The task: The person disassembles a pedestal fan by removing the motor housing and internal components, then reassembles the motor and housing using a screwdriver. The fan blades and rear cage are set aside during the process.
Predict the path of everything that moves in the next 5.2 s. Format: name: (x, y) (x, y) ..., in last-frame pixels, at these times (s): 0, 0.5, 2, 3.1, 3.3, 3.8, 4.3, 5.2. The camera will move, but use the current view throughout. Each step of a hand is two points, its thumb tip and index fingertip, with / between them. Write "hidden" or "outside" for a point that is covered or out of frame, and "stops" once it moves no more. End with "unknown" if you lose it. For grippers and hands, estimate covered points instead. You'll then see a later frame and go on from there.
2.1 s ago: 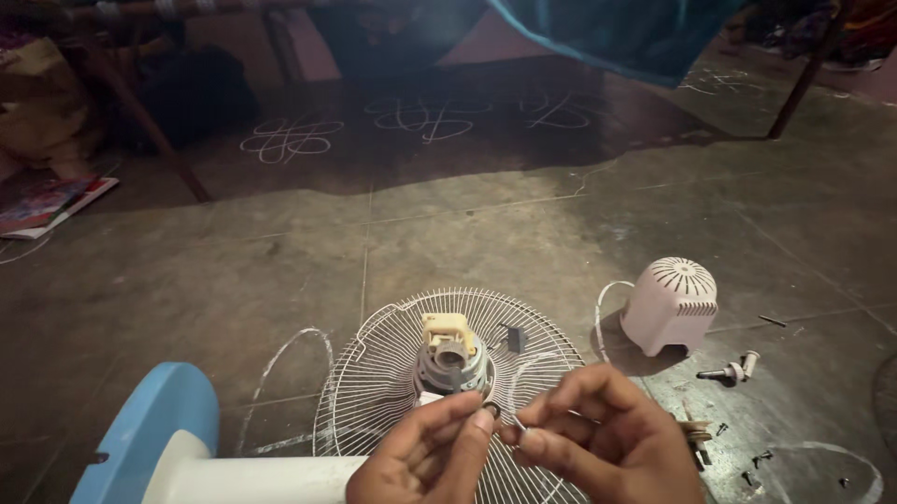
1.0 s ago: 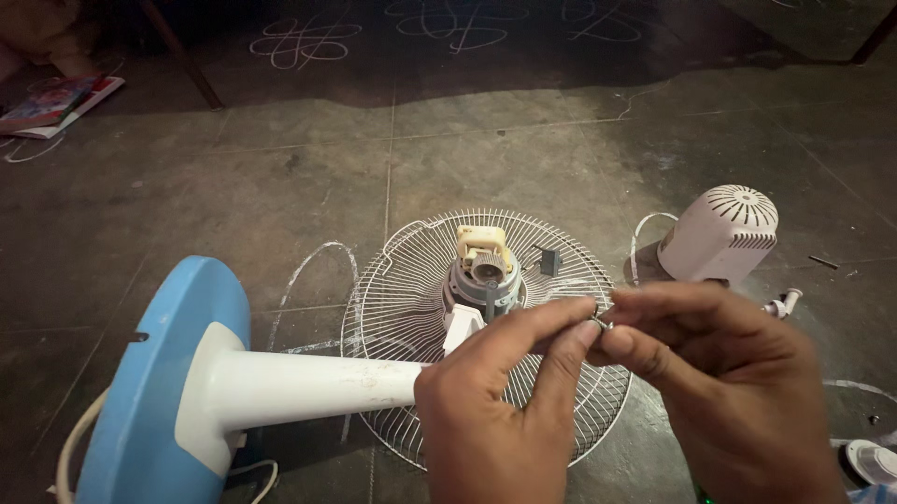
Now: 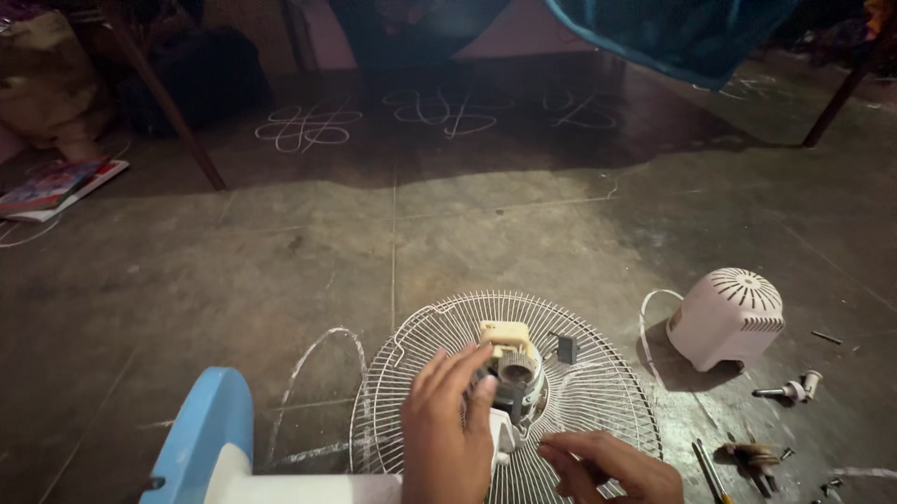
green and yellow screwdriver: (715, 483) (715, 483) (715, 483) outside (748, 497) (548, 482) (553, 474) (552, 470)
fan motor with white wire cage: (509, 403) (508, 387) (510, 388) (511, 424) (505, 428) (500, 409) (504, 401) (507, 401)
small metal screw: (552, 419) (513, 401) (531, 391) hidden hidden hidden hidden hidden
left hand: (486, 378)/(482, 351) (506, 373)/(503, 343) (509, 373)/(502, 345) (498, 384)/(498, 352) (510, 384)/(505, 348) (527, 392)/(504, 349) (502, 370)/(507, 347) (509, 370)/(506, 351)
right hand: (545, 453)/(549, 433) (530, 415)/(526, 388) (542, 393)/(520, 400) outside outside/(757, 503) outside/(549, 496) (543, 469)/(552, 464) (541, 462)/(552, 461)

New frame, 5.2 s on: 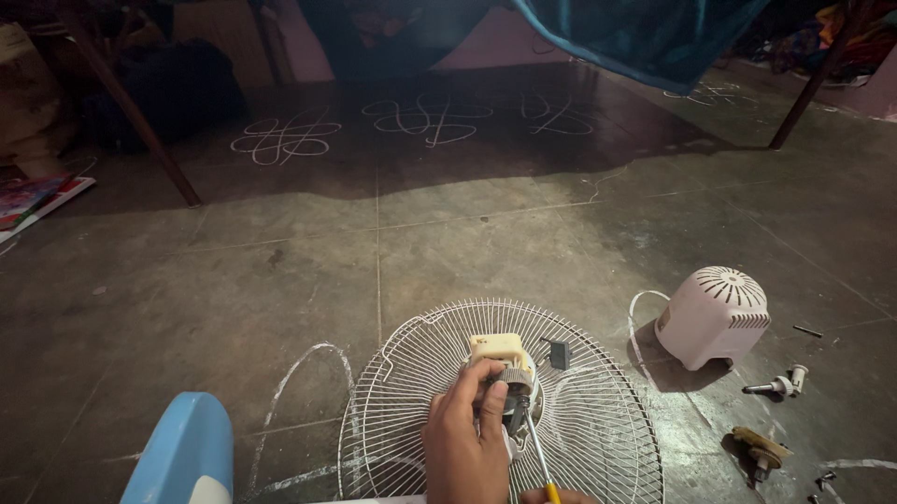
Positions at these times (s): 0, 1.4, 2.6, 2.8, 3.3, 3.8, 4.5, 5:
green and yellow screwdriver: (549, 484) (548, 483) (544, 498) (541, 501) outside outside outside outside
fan motor with white wire cage: (502, 416) (501, 415) (497, 431) (496, 432) (496, 445) stops
right hand: (536, 476)/(547, 473) (534, 477)/(547, 476) outside outside outside outside outside outside

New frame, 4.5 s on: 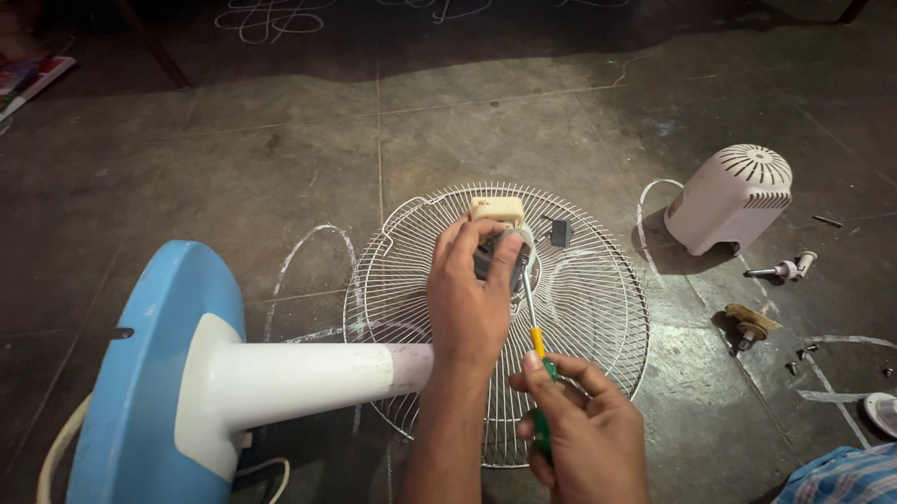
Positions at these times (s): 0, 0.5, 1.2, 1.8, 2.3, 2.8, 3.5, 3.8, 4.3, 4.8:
green and yellow screwdriver: (540, 356) (539, 351) (542, 351) (543, 354) (547, 352) (552, 354) (549, 348) stops
right hand: (532, 356)/(531, 364) (532, 363)/(548, 371) (529, 368)/(546, 370) (527, 364)/(539, 374) (555, 355)/(540, 375) (533, 359)/(551, 367) (535, 360)/(549, 365) (555, 355)/(536, 354) (532, 358)/(550, 356) (556, 349)/(547, 352)

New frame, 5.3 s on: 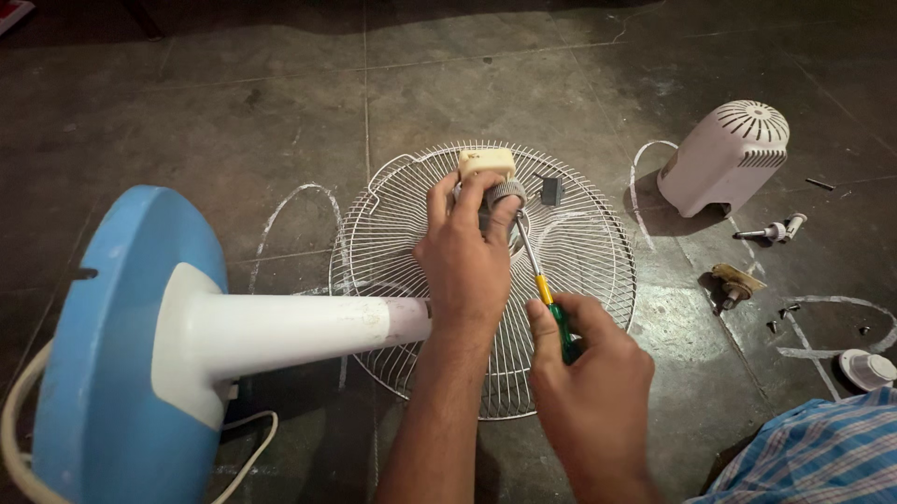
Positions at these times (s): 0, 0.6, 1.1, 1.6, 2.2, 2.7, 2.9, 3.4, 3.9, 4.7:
right hand: (531, 306)/(549, 301) (524, 308)/(541, 308) (556, 291)/(536, 306) (527, 313)/(540, 309) (533, 306)/(520, 307) (535, 320)/(546, 315) (550, 308)/(528, 321) (528, 317)/(555, 315) (545, 318)/(537, 330) (542, 318)/(542, 336)

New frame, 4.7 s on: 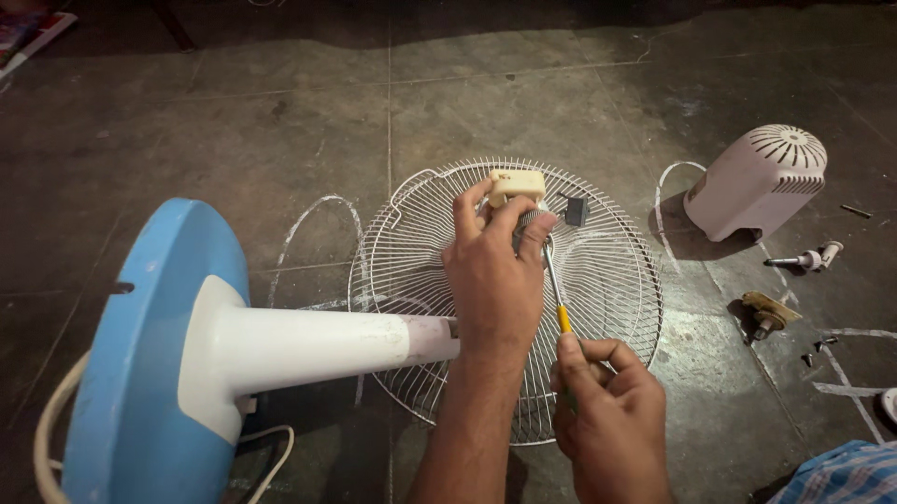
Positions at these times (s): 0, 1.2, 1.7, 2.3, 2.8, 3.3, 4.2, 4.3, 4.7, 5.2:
green and yellow screwdriver: (565, 329) (561, 328) (562, 334) (556, 319) (560, 325) (568, 338) (754, 297) (746, 298) (757, 306) (726, 316)
fan motor with white wire cage: (509, 274) (507, 269) (505, 271) (506, 270) (505, 268) (500, 269) (507, 266) (510, 262) (512, 257) (509, 254)
left hand: (553, 216)/(529, 204) (551, 214)/(527, 209) (548, 214)/(521, 211) (547, 217)/(523, 216) (545, 215)/(523, 214) (540, 228)/(510, 207) (513, 226)/(490, 202) (516, 226)/(496, 205) (518, 235)/(500, 216) (520, 241)/(490, 212)
right hand: (568, 338)/(566, 357) (548, 332)/(534, 351) (566, 338)/(547, 345) (552, 315)/(530, 349) (575, 310)/(549, 328) (573, 318)/(547, 351) (735, 301)/(732, 320) (724, 305)/(724, 320) (736, 324)/(744, 335) (710, 335)/(720, 337)

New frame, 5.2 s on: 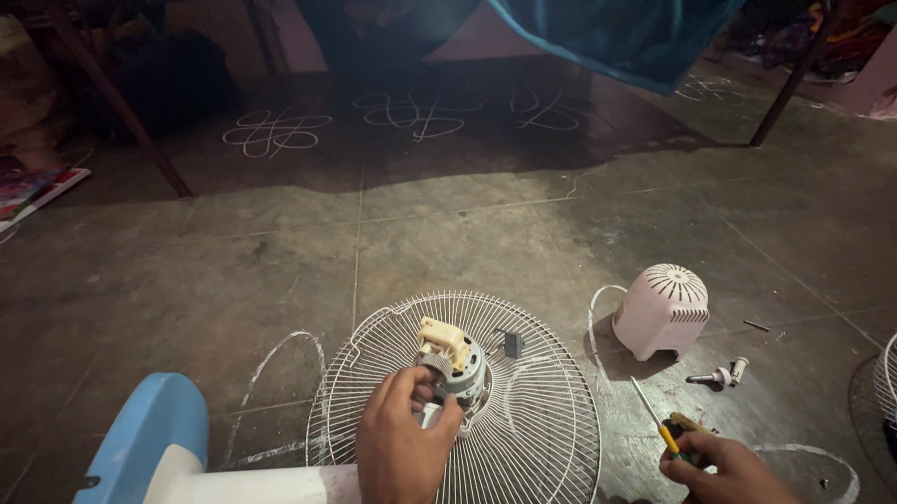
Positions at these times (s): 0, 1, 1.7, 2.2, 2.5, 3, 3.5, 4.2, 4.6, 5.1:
green and yellow screwdriver: (671, 445) (688, 465) (653, 456) (653, 439) stops
fan motor with white wire cage: (455, 400) (456, 408) (456, 408) (456, 408) (452, 393) (441, 415) (441, 421) (438, 427) (440, 443) (439, 437)
blue and white fan stand: (168, 465) (168, 465) (168, 465) outside (169, 494) (144, 500) (135, 492) outside outside (85, 501)
left hand: (454, 398)/(428, 371) (673, 488)/(654, 459) (657, 494)/(630, 444) outside/(339, 418) outside/(337, 441) outside/(298, 447) outside/(267, 456) outside/(311, 498) outside/(314, 479) (241, 448)/(246, 451)
right hand: (664, 465)/(675, 465) (676, 468)/(680, 463) (656, 492)/(655, 454) (550, 400)/(560, 342) (492, 430)/(513, 331) (466, 451)/(526, 372) (475, 461)/(536, 398) (521, 396)/(530, 358) (530, 445)/(556, 403) (530, 445)/(555, 402)

